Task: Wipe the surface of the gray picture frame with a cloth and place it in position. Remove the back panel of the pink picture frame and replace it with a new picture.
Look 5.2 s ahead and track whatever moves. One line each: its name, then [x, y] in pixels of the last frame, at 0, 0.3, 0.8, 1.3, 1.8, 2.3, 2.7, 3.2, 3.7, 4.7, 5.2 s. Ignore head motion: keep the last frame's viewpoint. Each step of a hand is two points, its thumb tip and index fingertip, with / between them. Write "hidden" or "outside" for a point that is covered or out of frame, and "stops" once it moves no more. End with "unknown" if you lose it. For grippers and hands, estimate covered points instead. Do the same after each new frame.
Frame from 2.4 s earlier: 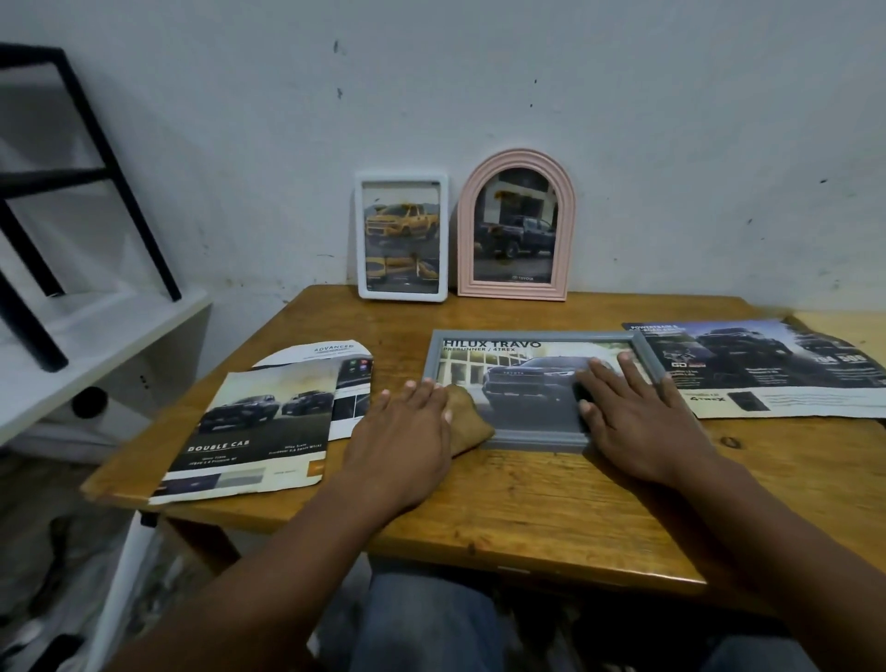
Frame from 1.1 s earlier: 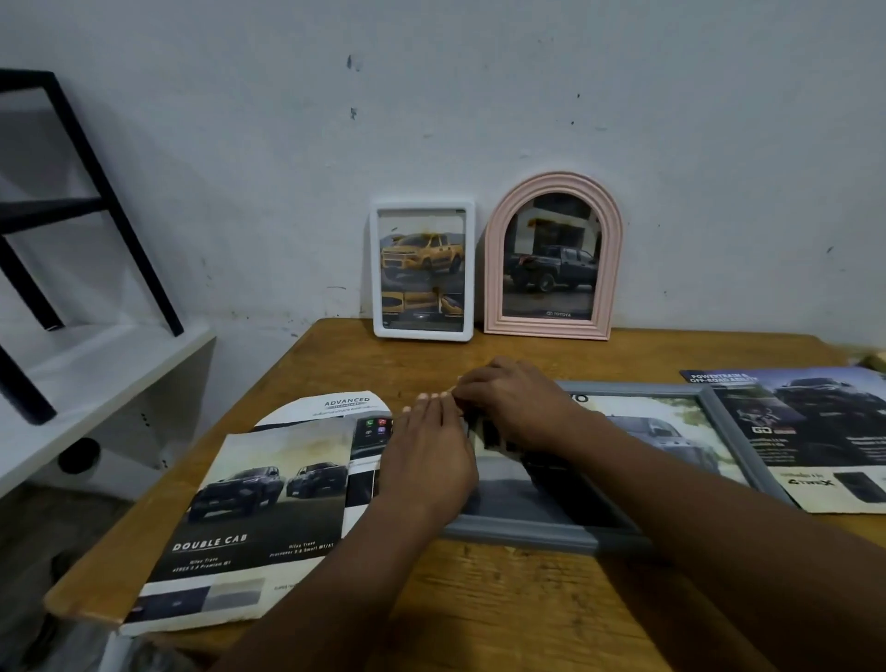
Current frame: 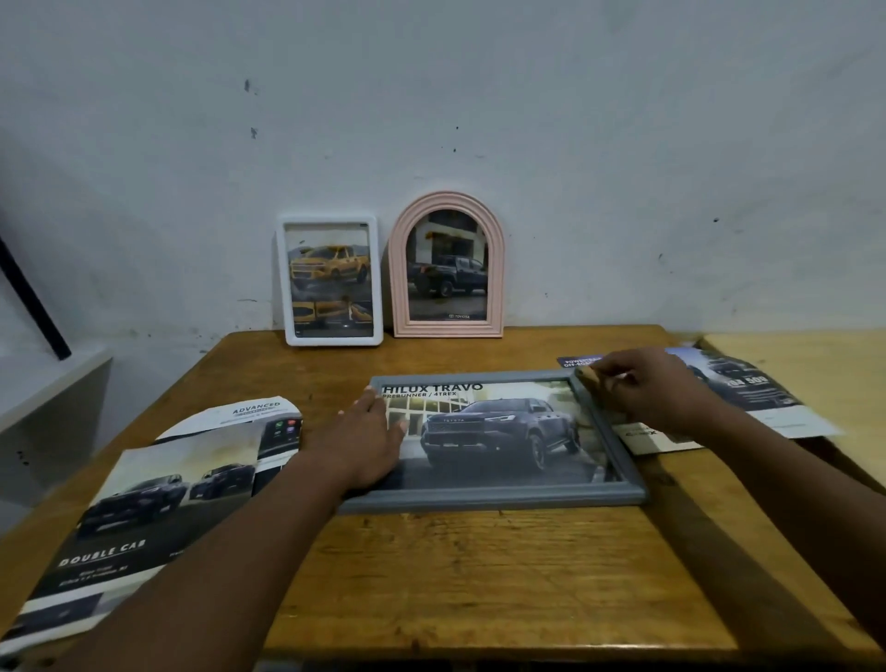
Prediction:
gray picture frame: [485, 438] [485, 438] [490, 438] [484, 362] [611, 256] [615, 272] stops
brown cloth: [592, 384] [689, 492] [705, 489] stops
pink arched picture frame: [447, 267] [447, 267] [447, 267] [447, 267] [447, 267] [447, 267] [447, 267] [447, 267] [449, 263] [451, 272] [512, 361]
arched dark truck picture with white back: [447, 266] [447, 266] [447, 266] [447, 266] [447, 266] [447, 266] [447, 266] [447, 266] [449, 266] [449, 279] [503, 362]
left hand: [406, 418]/[383, 394] [417, 419]/[375, 381] [409, 399]/[370, 389] [393, 324]/[356, 310] [557, 277]/[524, 241] [577, 279]/[553, 252] [577, 286]/[551, 254] [475, 274]/[447, 249] [434, 250]/[405, 221] [425, 254]/[385, 217] [440, 308]/[424, 307]
right hand: [610, 380]/[588, 380] [669, 491]/[662, 482] [569, 425]/[594, 394] [573, 346]/[604, 310] [702, 290]/[717, 245] [690, 299]/[697, 270] [667, 296]/[683, 272] [543, 280]/[544, 253] [491, 247]/[497, 220] [503, 265]/[504, 235] [558, 290]/[544, 267]

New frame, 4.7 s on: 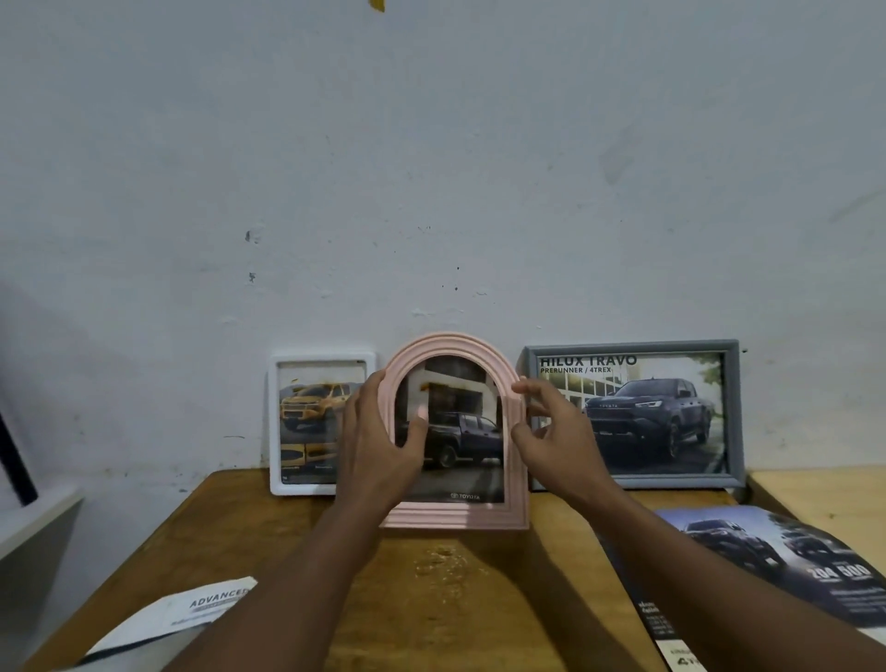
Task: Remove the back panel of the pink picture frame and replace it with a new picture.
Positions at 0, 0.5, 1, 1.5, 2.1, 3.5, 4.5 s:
pink arched picture frame: [451, 434] [528, 583] outside outside [434, 662] stops
brown arched back panel: hidden hidden hidden outside outside outside [440, 567]
arched dark truck picture with white back: [451, 431] [521, 581] hidden hidden hidden hidden outside
left hand: [423, 410]/[379, 368] [437, 495]/[419, 480] [453, 434]/[463, 432] [437, 570]/[432, 552] [457, 596]/[433, 546] [445, 574]/[406, 528] [404, 483]/[360, 438]
right hand: [511, 422]/[511, 387] [580, 478]/[560, 450] [491, 457]/[499, 466] [522, 610]/[534, 589] [483, 576]/[478, 532] [431, 491]/[467, 484] [486, 527]/[499, 472]

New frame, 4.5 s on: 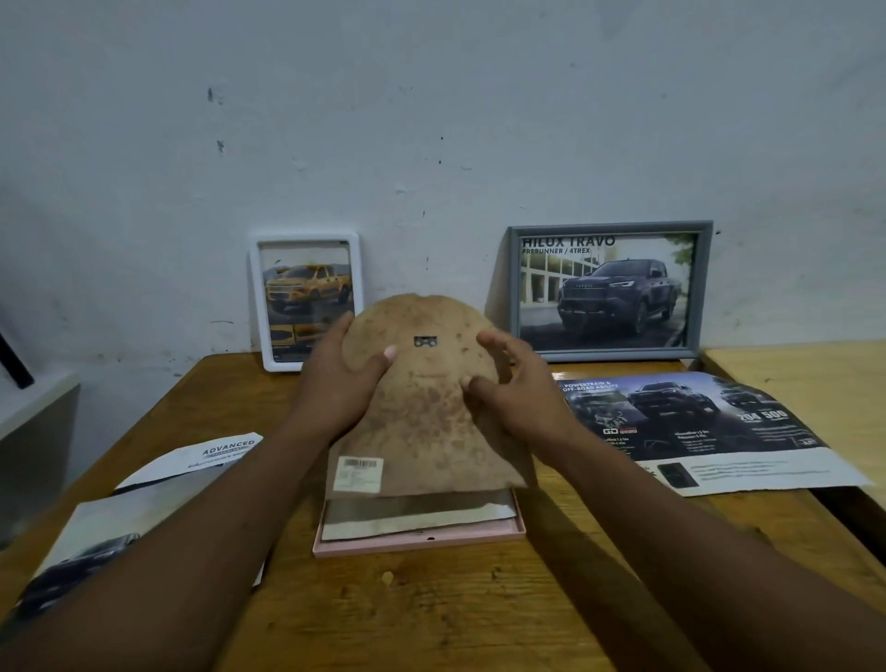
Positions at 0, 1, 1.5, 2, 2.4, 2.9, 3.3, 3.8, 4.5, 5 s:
brown arched back panel: [426, 402] [575, 444] stops
arched dark truck picture with white back: [419, 513] [419, 513] [389, 478] [452, 443] [767, 416] [791, 431] [794, 433] [732, 492] stops
arched car brochure cutout marked ADVANCED: [201, 464] [201, 464] [201, 464] [201, 464] [201, 464] [201, 464] [201, 464] [201, 464] [201, 464] [234, 470]
left hand: [392, 342]/[349, 307] [463, 407]/[442, 364] [383, 433]/[364, 398] [420, 402]/[399, 356] [652, 428]/[631, 391] [690, 439]/[668, 406] [666, 431]/[657, 396] [476, 421]/[474, 367] [205, 503]/[193, 462] [210, 501]/[202, 453]
right hand: [467, 377]/[480, 333] [527, 405]/[530, 375] [431, 443]/[450, 389] [476, 372]/[485, 317] [710, 376]/[711, 328] [709, 427]/[697, 416] [688, 422]/[686, 406] [493, 396]/[491, 373] [227, 510]/[240, 441] [246, 462]/[230, 404]

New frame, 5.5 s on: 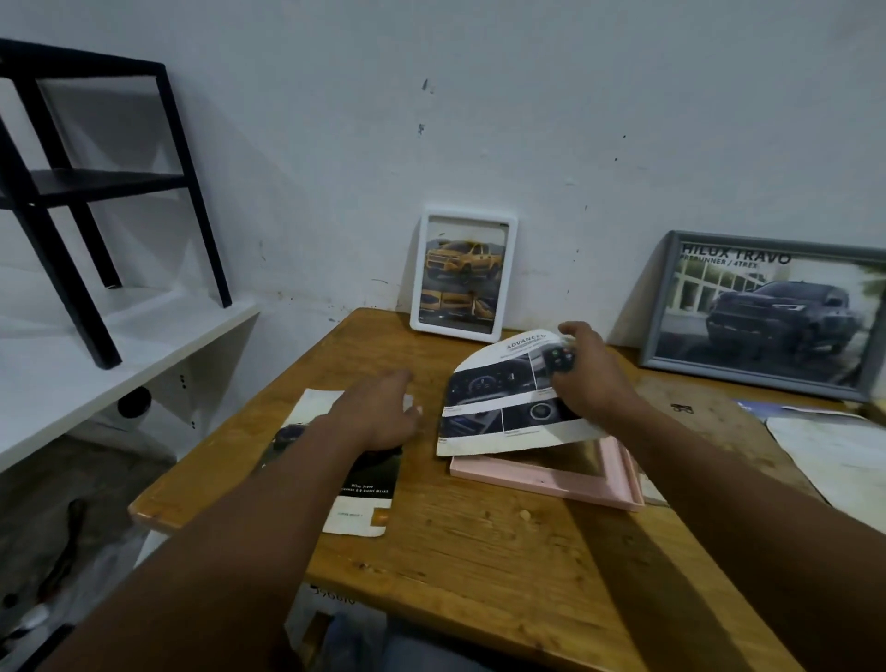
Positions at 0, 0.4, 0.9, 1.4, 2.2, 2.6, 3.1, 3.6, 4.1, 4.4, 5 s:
brown arched back panel: [713, 443] [713, 443] [713, 443] [708, 451] [736, 373] [578, 423] [549, 428] [549, 430] [548, 432] stops
arched car brochure cutout marked ADVANCED: [515, 398] [534, 427] [543, 424] [544, 427] [553, 428] [482, 443] hidden hidden hidden hidden hidden
left hand: [423, 407]/[415, 368] [502, 418]/[505, 396] [513, 411]/[509, 384] [559, 419]/[555, 396] [568, 403]/[547, 373] [519, 372]/[509, 358] [509, 402]/[502, 387] [516, 394]/[504, 385] [535, 401]/[520, 365] [539, 400]/[523, 364] [542, 397]/[534, 361]
right hand: [551, 375]/[560, 325] [576, 423]/[575, 395] [591, 409]/[597, 380] [704, 446]/[782, 424] [739, 356]/[804, 350] [604, 406]/[634, 389] [576, 423]/[605, 408] [586, 411]/[602, 399] [566, 399]/[576, 385] [562, 396]/[577, 377] [558, 393]/[561, 364]

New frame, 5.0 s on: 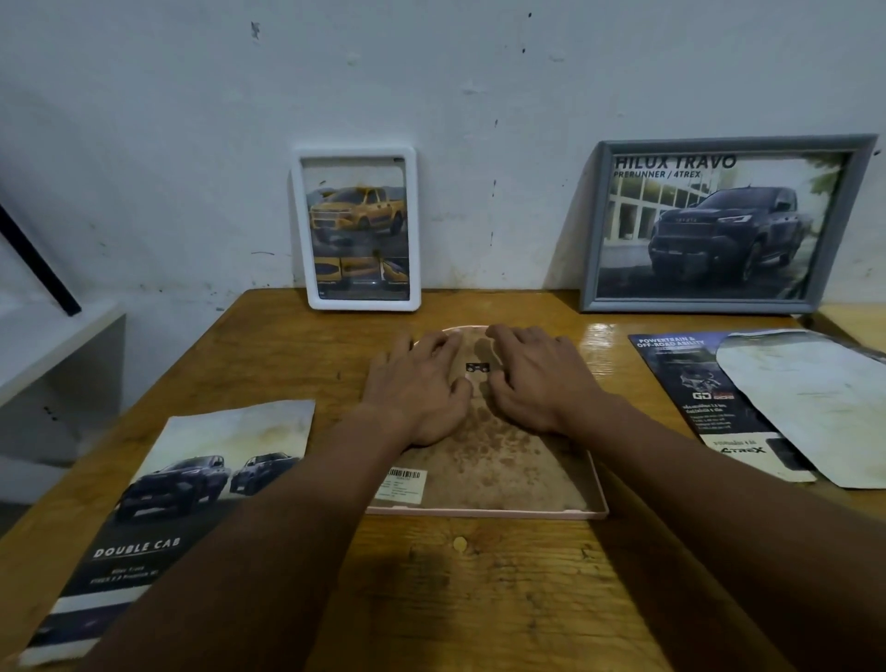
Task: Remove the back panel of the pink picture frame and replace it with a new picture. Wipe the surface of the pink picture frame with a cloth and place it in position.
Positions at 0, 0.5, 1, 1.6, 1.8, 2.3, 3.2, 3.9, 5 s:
brown cloth: [876, 552] [876, 552] [876, 552] [876, 552] [876, 552] [876, 552] [765, 487] [477, 377] [475, 397]
pink arched picture frame: [482, 424] [482, 424] [499, 423] [596, 375] [519, 401] [528, 429] stops
arched car brochure cutout marked ADVANCED: hidden hidden hidden [621, 368] [529, 400] [539, 433] [535, 442] stops
left hand: [471, 374]/[458, 329] [474, 382]/[450, 328] [484, 390]/[447, 349] [567, 181]/[540, 208] [482, 297]/[455, 279] [505, 403]/[477, 344] [643, 403]/[613, 334] [461, 369]/[448, 312] [449, 359]/[428, 324]
right hand: [489, 366]/[489, 328] [496, 383]/[504, 348] [553, 369]/[565, 348] [631, 236]/[608, 226] [561, 356]/[567, 325] [570, 404]/[573, 368] [748, 439]/[716, 421] [487, 377]/[463, 372] [468, 421]/[462, 389]

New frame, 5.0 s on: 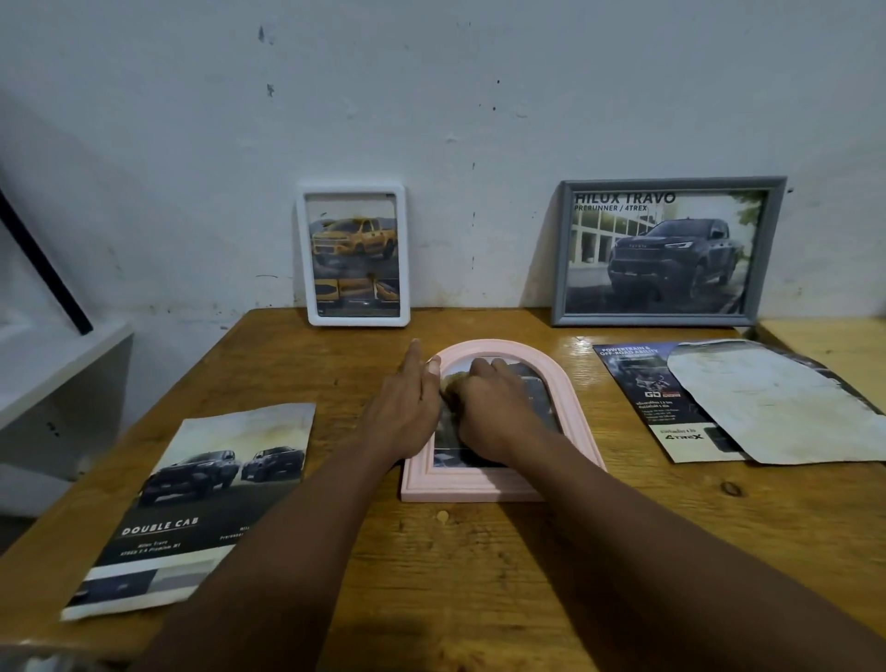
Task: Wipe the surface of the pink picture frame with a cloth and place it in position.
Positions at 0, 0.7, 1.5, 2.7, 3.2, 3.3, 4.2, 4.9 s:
brown cloth: [457, 395] [529, 408] [523, 448] [575, 351] [570, 414] [580, 444] [503, 543] [456, 384]
left hand: [434, 364]/[417, 335] [444, 368]/[429, 338] [442, 367]/[426, 343] [470, 378]/[464, 358] [494, 414]/[490, 390] [489, 410]/[487, 393] [511, 514]/[502, 449] [455, 381]/[446, 349]
right hand: [451, 419]/[447, 391] [526, 426]/[522, 408] [534, 450]/[505, 427] [581, 337]/[558, 332] [575, 408]/[558, 409] [586, 437]/[568, 437] [546, 405]/[544, 386] [537, 431]/[532, 417]

